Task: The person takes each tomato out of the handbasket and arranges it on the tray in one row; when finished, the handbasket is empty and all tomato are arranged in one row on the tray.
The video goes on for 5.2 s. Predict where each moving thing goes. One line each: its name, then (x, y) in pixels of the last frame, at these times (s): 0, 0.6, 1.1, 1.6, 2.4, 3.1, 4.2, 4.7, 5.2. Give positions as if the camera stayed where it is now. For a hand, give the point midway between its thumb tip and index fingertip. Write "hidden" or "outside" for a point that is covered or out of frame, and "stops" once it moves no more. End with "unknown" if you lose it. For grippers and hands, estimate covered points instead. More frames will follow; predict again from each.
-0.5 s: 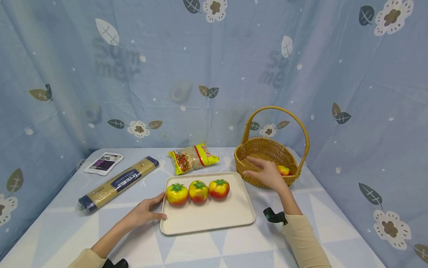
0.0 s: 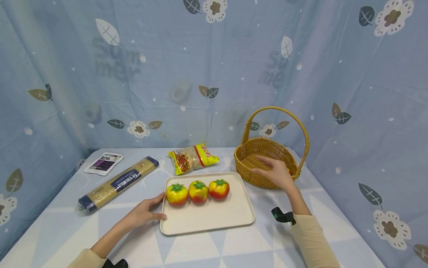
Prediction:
right hand: (253, 164) (267, 159) (274, 159) (274, 159) (273, 162) (275, 163) (276, 167) (274, 166) (274, 160)

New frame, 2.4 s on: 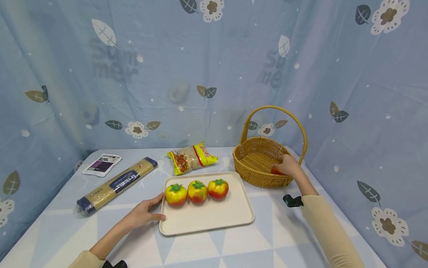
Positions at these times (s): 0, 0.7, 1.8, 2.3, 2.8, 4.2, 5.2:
red and yellow tomato: (278, 170) (278, 170) (279, 169) (279, 168) (276, 164) (268, 161) (244, 178)
right hand: (272, 161) (274, 162) (274, 166) (273, 165) (273, 159) (266, 157) (243, 175)

